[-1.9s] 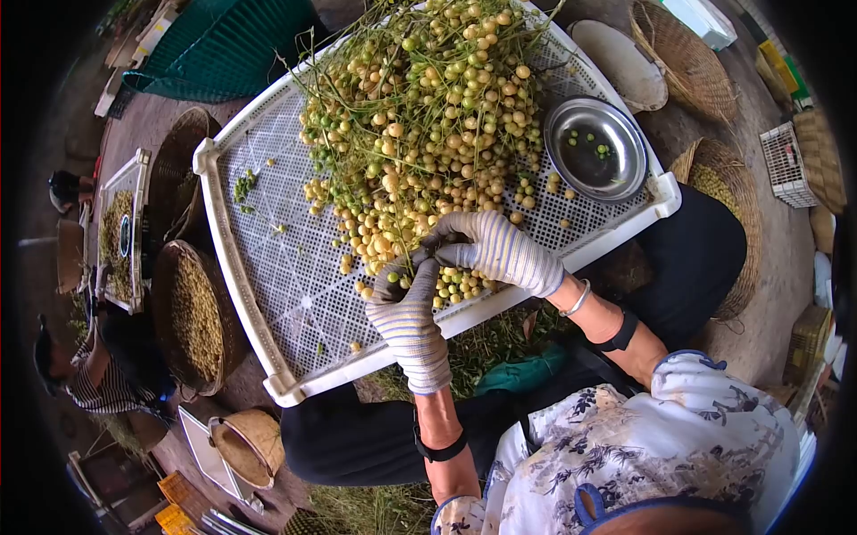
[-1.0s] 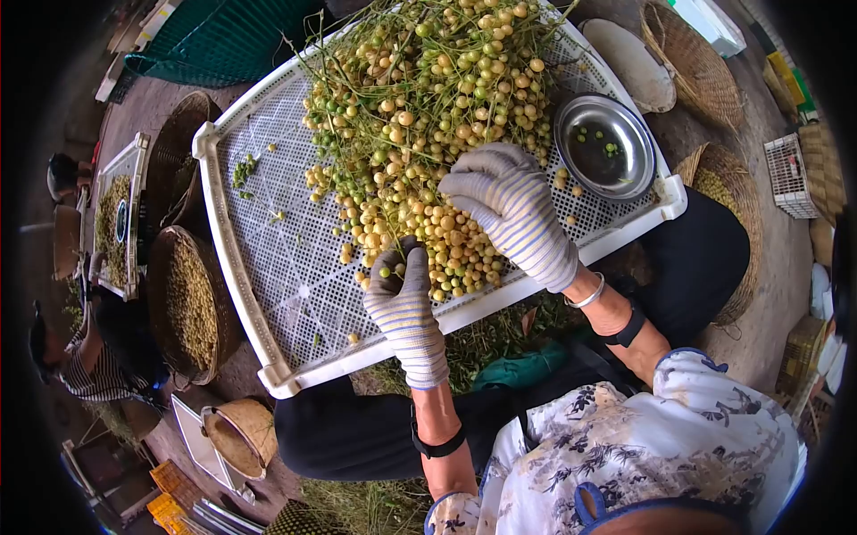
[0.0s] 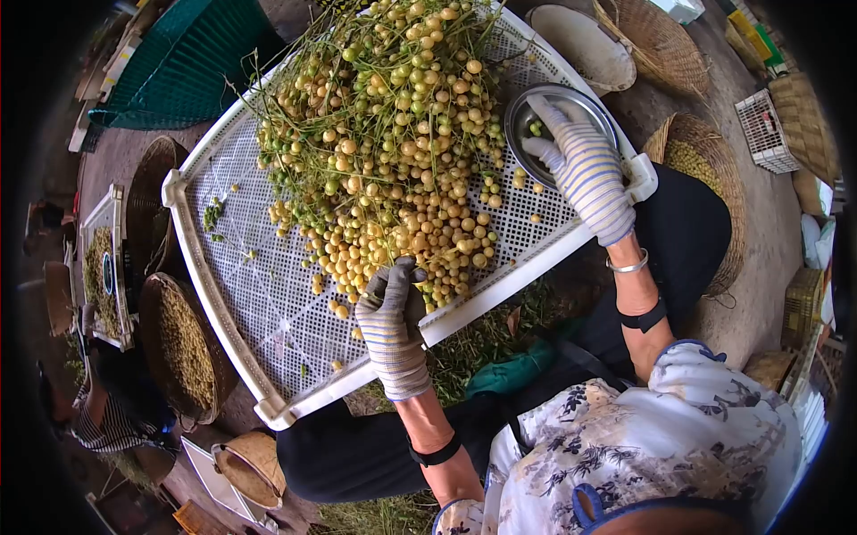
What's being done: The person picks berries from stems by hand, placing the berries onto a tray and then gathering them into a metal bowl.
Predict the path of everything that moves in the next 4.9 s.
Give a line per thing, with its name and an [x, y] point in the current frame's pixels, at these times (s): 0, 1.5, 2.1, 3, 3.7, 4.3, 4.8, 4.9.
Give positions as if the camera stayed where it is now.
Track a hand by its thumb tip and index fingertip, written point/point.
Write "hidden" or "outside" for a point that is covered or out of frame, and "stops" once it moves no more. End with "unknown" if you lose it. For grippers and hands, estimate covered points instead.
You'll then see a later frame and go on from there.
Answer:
berry sprig with long stem: [399, 259] [387, 284] [387, 285] [399, 275] [406, 273] [406, 272] [406, 276] [407, 279]
left hand: [398, 266]/[411, 266] [401, 295]/[370, 267] [393, 293]/[382, 273] [399, 275]/[408, 291] [390, 270]/[399, 281] [388, 269]/[398, 283] [381, 276]/[392, 285] [387, 278]/[397, 288]
right hand: [529, 142]/[529, 120] [408, 292]/[398, 275] [436, 247]/[416, 258] [421, 263]/[404, 252] [416, 294]/[413, 256] [413, 279]/[410, 259] [414, 267]/[401, 263] [412, 264]/[402, 256]

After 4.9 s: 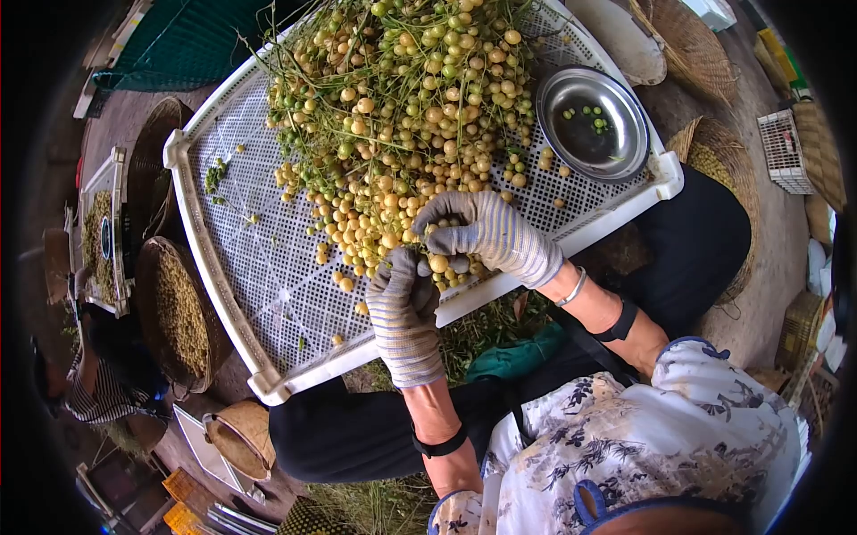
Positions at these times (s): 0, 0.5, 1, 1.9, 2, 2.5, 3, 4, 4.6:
berry sprig with long stem: [423, 254] [421, 251] [398, 243] [404, 243] [405, 243] [410, 245] [410, 249] [415, 275] [419, 269]
left hand: [402, 251]/[411, 264] [393, 248]/[411, 264] [396, 250]/[401, 244] [399, 258]/[412, 252] [405, 258]/[415, 248] [421, 249]/[423, 246] [438, 260]/[438, 253] [405, 276]/[407, 276] [430, 264]/[439, 264]
right hand: [431, 238]/[419, 229] [445, 238]/[437, 235] [409, 238]/[396, 207] [440, 189]/[430, 180] [431, 207]/[422, 192] [443, 227]/[444, 220] [424, 248]/[395, 228] [456, 179]/[427, 203] [465, 205]/[447, 214]

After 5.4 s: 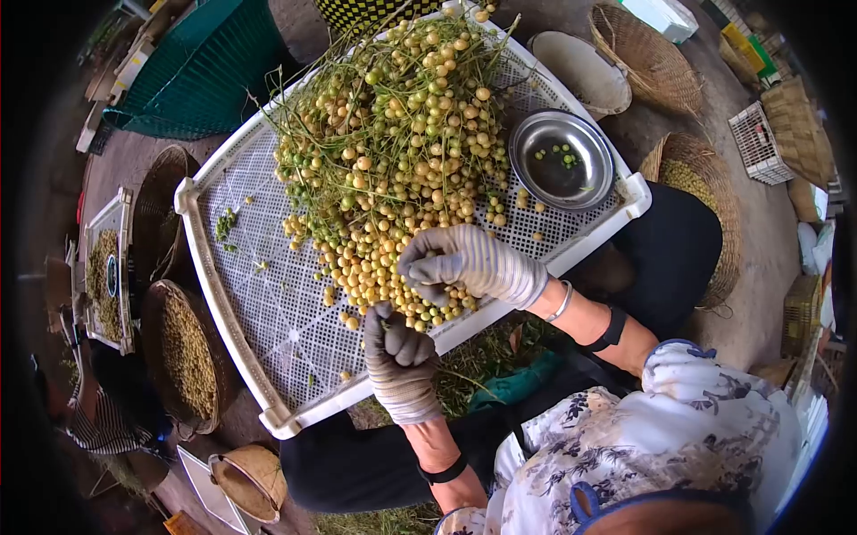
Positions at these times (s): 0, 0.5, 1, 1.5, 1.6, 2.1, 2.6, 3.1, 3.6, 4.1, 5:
berry sprig with long stem: [402, 318] [429, 328] [448, 282] [434, 265] [434, 268] [435, 267] [434, 268] [422, 279] [418, 280] [406, 290] [427, 292]
left hand: [362, 317]/[383, 310] [406, 309]/[425, 289] [422, 263]/[441, 241] [440, 275]/[437, 269] [440, 278]/[432, 272] [437, 276]/[427, 269] [438, 277]/[434, 273] [420, 278]/[423, 284] [412, 279]/[418, 294] [402, 284]/[415, 287] [429, 290]/[440, 282]
right hand: [416, 274]/[405, 271] [449, 147]/[465, 142] [479, 322]/[463, 313] [444, 272]/[432, 223] [440, 282]/[425, 239] [449, 239]/[436, 248] [447, 236]/[434, 233] [447, 255]/[439, 248] [455, 233]/[441, 249] [447, 235]/[442, 229] [456, 222]/[442, 223]

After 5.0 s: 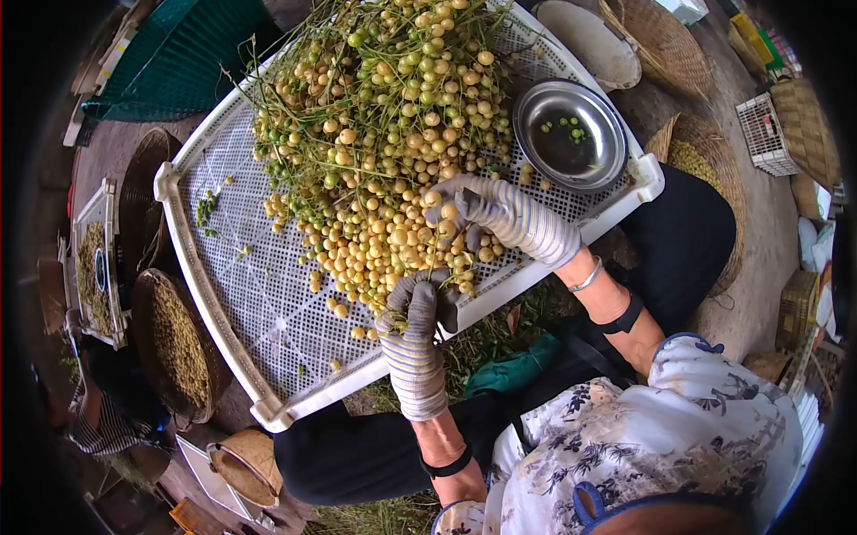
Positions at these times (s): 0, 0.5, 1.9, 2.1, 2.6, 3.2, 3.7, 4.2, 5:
berry sprig with long stem: [420, 284] [420, 286] [437, 284] [441, 296] [434, 295] [398, 348] [385, 334] [393, 308] [422, 329]
left hand: [424, 283]/[436, 272] [427, 279]/[429, 275] [442, 280]/[453, 298] [448, 284]/[460, 297] [417, 301]/[447, 303] [364, 313]/[384, 277] [334, 290]/[344, 270] [401, 294]/[403, 284] [406, 293]/[416, 289]
right hand: [454, 204]/[437, 203] [463, 218]/[439, 208] [445, 262]/[428, 256] [463, 246]/[438, 249] [443, 269]/[439, 268] [383, 225]/[394, 223] [459, 353]/[461, 338] [411, 264]/[409, 254] [439, 256]/[413, 229]

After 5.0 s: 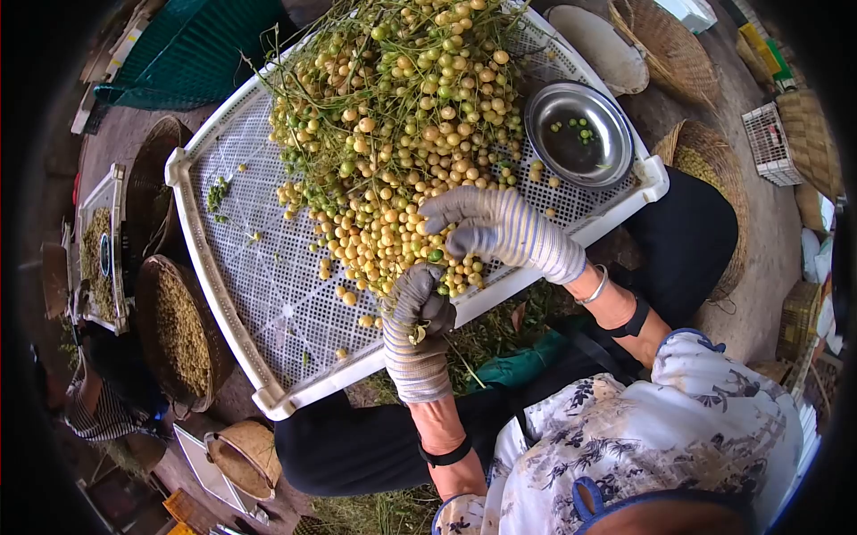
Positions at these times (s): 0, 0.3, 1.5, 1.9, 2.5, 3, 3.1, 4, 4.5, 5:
berry sprig with long stem: [433, 314] [444, 318] [367, 466] hidden hidden hidden hidden hidden hidden hidden
leafy berry sprig: hidden hidden hidden hidden hidden [314, 128] [338, 152] [413, 279] [411, 280] [409, 293]
left hand: [418, 278]/[428, 275] [431, 279]/[440, 271] [318, 420]/[291, 394] [351, 530]/outside unknown
right hand: [453, 241]/[428, 216] [460, 235]/[442, 237] [564, 129]/[556, 120] [508, 88]/[505, 72] unknown

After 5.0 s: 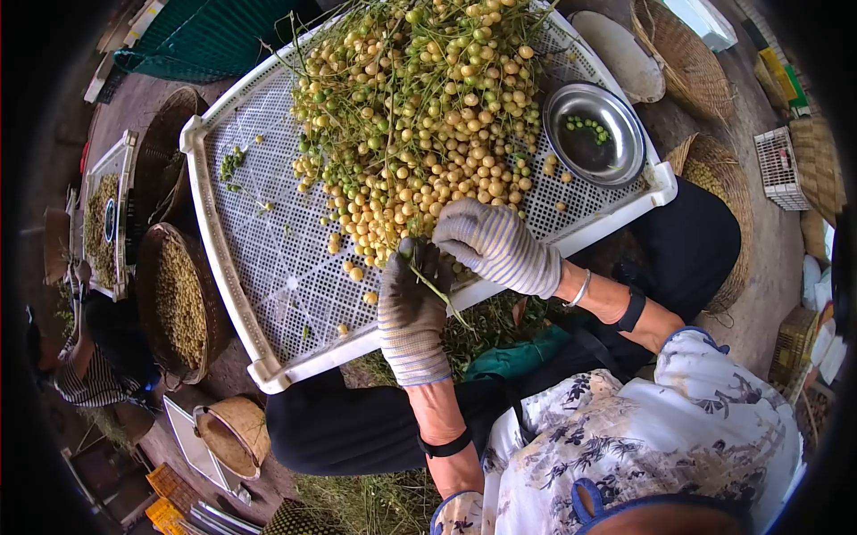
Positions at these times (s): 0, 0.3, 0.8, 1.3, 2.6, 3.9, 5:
leafy berry sprig: [419, 270] [422, 261] [409, 268] [431, 251] [442, 253] [453, 254] [447, 246]
left hand: [390, 258]/[404, 241] [397, 260]/[410, 243] [379, 253]/[394, 241] [435, 254]/[429, 236] [451, 262]/[439, 247] [441, 255]/[444, 253] [449, 244]/[461, 246]
right hand: [442, 252]/[439, 232] [434, 243]/[431, 230] [526, 332]/[518, 319] [469, 216]/[455, 212] [477, 201]/[465, 204] [457, 230]/[447, 226] [451, 225]/[430, 212]

